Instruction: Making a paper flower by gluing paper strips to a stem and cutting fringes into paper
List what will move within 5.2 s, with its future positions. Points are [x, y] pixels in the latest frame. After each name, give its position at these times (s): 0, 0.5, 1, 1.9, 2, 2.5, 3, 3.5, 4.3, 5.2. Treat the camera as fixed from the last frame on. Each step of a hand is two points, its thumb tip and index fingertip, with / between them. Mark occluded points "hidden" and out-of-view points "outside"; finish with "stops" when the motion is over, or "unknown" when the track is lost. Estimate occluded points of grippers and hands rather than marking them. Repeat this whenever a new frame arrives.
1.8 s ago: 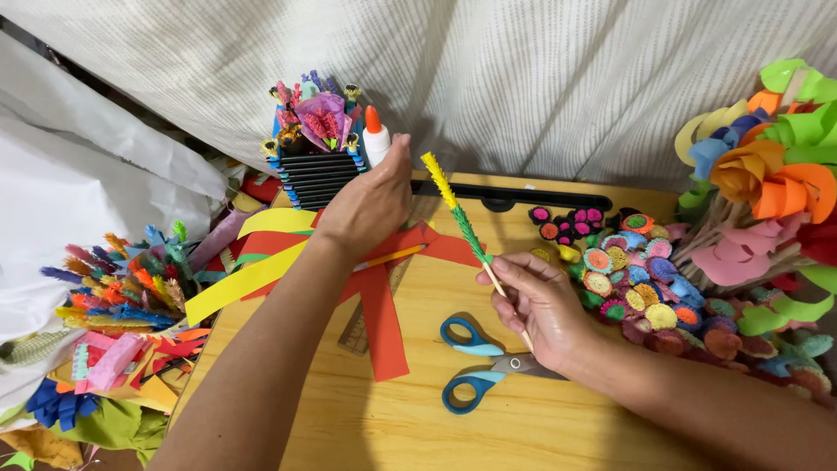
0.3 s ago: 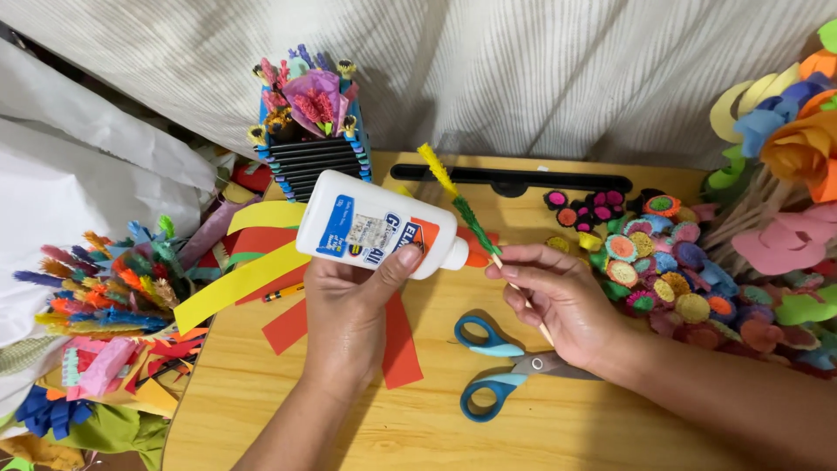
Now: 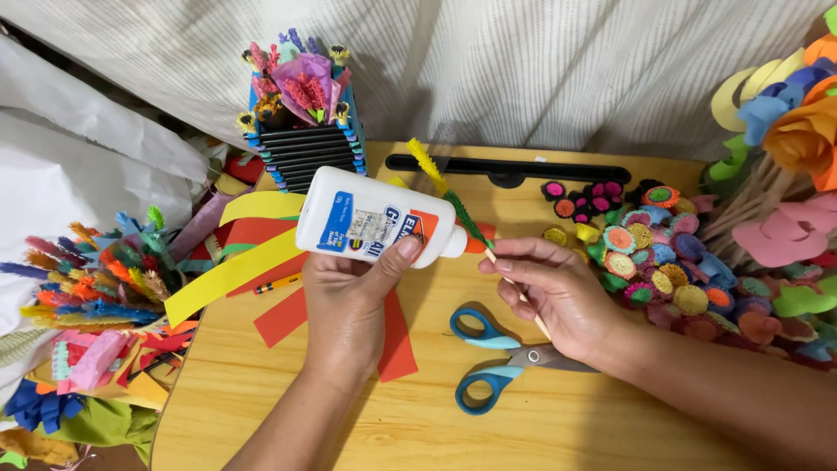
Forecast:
white glue bottle with orange cap: [388, 224] [392, 225] [392, 227] [394, 230] [394, 230] [363, 199] [460, 118] [460, 129] [467, 148] [467, 148]
yellow and green paper flower on a wooden stick: [473, 230] [472, 232] [470, 233] [469, 233] [469, 233] [458, 244] [452, 265] [455, 268] [483, 249] [478, 226]
left hand: [415, 242]/[398, 217] [420, 244]/[405, 218] [422, 246]/[407, 218] [428, 249]/[412, 219] [427, 248]/[409, 219] [409, 224]/[395, 200] [473, 160]/[483, 148] [479, 164]/[486, 153] [497, 222]/[506, 209] [478, 331]/[491, 248]
right hand: [500, 268]/[494, 250] [498, 269]/[492, 253] [498, 269]/[492, 254] [498, 272]/[490, 255] [498, 272]/[490, 255] [493, 280]/[483, 265] [481, 297]/[472, 278] [482, 296]/[471, 277] [499, 274]/[491, 257] [505, 273]/[498, 251]

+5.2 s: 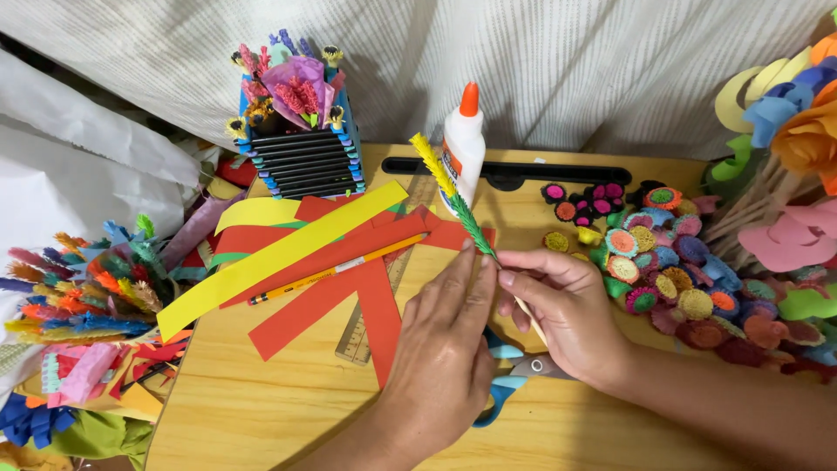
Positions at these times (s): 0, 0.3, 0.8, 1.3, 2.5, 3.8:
yellow and green paper flower on a wooden stick: [476, 233] [476, 232] [473, 233] [471, 240] [462, 247] [441, 264]
left hand: [477, 342]/[490, 258] [480, 354]/[492, 264] [472, 340]/[491, 263] [451, 301]/[446, 274] [460, 317]/[463, 276] [454, 294]/[427, 272]
right hand: [504, 281]/[496, 259] [505, 282]/[497, 258] [503, 284]/[498, 261] [505, 284]/[495, 265] [504, 285]/[485, 266] [483, 313]/[470, 280]

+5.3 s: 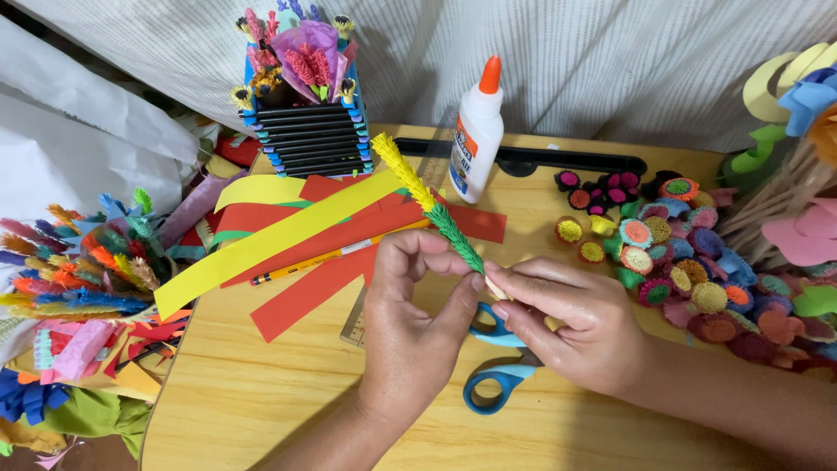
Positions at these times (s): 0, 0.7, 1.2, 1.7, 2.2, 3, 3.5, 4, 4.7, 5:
yellow and green paper flower on a wooden stick: [462, 247] [461, 246] [466, 243] [464, 244] [461, 245] [478, 256] [478, 256] [478, 256] [485, 258] [486, 259]
left hand: [475, 277]/[445, 254] [474, 278]/[446, 253] [480, 277]/[449, 255] [478, 279]/[450, 254] [476, 282]/[448, 255] [489, 294]/[455, 266] [490, 292]/[453, 266] [482, 284]/[446, 260] [462, 298]/[493, 275] [459, 299]/[496, 266]
right hand: [495, 309]/[487, 268] [493, 311]/[485, 267] [501, 307]/[489, 268] [500, 309]/[488, 270] [497, 308]/[487, 272] [499, 299]/[506, 288] [510, 290]/[501, 291] [500, 308]/[498, 278] [508, 294]/[503, 273] [511, 294]/[504, 270]

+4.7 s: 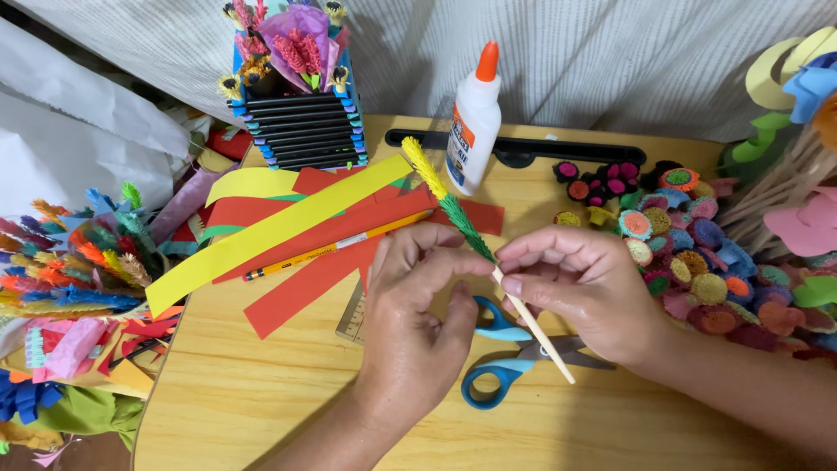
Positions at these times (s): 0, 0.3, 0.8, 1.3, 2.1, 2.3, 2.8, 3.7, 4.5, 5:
yellow and green paper flower on a wooden stick: [481, 250] [482, 251] [490, 247] [491, 248] [471, 258] [468, 258] [469, 260] [502, 210] [514, 198] [539, 185]
left hand: [458, 291]/[490, 267] [455, 292]/[493, 258] [461, 282]/[497, 251] [492, 282]/[488, 256] [478, 272]/[481, 257] [475, 267]/[481, 249] [480, 269]/[458, 288] [474, 266]/[462, 274] [453, 247]/[454, 283] [515, 295]/[522, 281]
right hand: [505, 286]/[500, 265] [508, 286]/[501, 262] [513, 281]/[504, 255] [514, 278]/[504, 251] [511, 287]/[497, 269] [511, 289]/[494, 273] [504, 302]/[495, 276] [531, 244]/[527, 235] [535, 236]/[536, 227] [536, 244]/[537, 232]

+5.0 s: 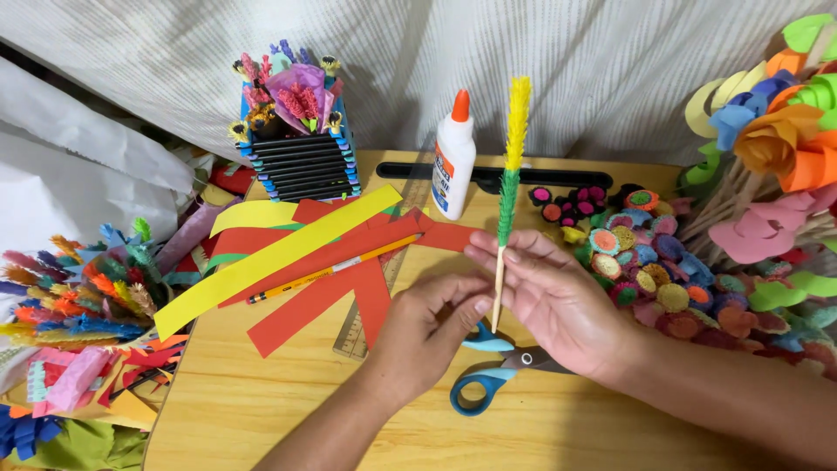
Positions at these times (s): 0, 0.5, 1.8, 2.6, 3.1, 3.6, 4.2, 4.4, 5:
yellow and green paper flower on a wooden stick: [507, 207] [519, 190] [532, 201] [531, 199] [544, 201] [546, 203] [544, 201] [545, 202] [531, 196]
left hand: [490, 304]/[497, 291] [499, 308]/[504, 308] [504, 321]/[502, 321] [490, 311]/[495, 311] [489, 309]/[480, 312] [488, 307]/[472, 313] [479, 305]/[464, 308] [479, 305]/[462, 308] [477, 302]/[456, 306]
right hand: [508, 258]/[507, 247] [511, 256]/[506, 244] [514, 253]/[499, 242] [511, 262]/[486, 237] [514, 256]/[484, 242] [514, 258]/[481, 246] [511, 255]/[472, 240] [511, 255]/[469, 241] [485, 276]/[455, 252]

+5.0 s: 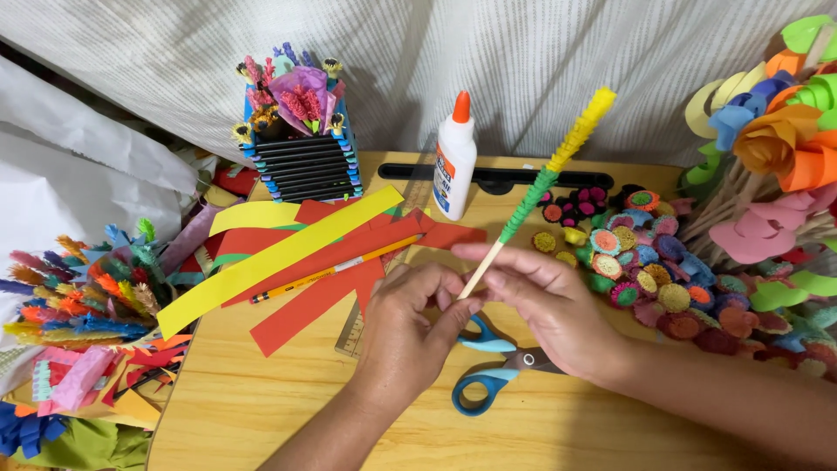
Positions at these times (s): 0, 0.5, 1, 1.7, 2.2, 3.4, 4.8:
yellow and green paper flower on a wooden stick: [534, 198] [498, 165] [439, 239] [243, 130] [204, 36] [257, 94] [312, 119]
left hand: [480, 302]/[459, 306] [449, 276]/[442, 284] [410, 243]/[412, 233] [200, 100]/[169, 125] outside/[152, 1] [280, 89]/[235, 43] [489, 263]/[532, 224]
right hand: [487, 277]/[457, 253] [519, 245]/[486, 242] [494, 282]/[464, 278] [481, 292]/[471, 287] [477, 304]/[474, 303] [470, 301]/[463, 295] outside

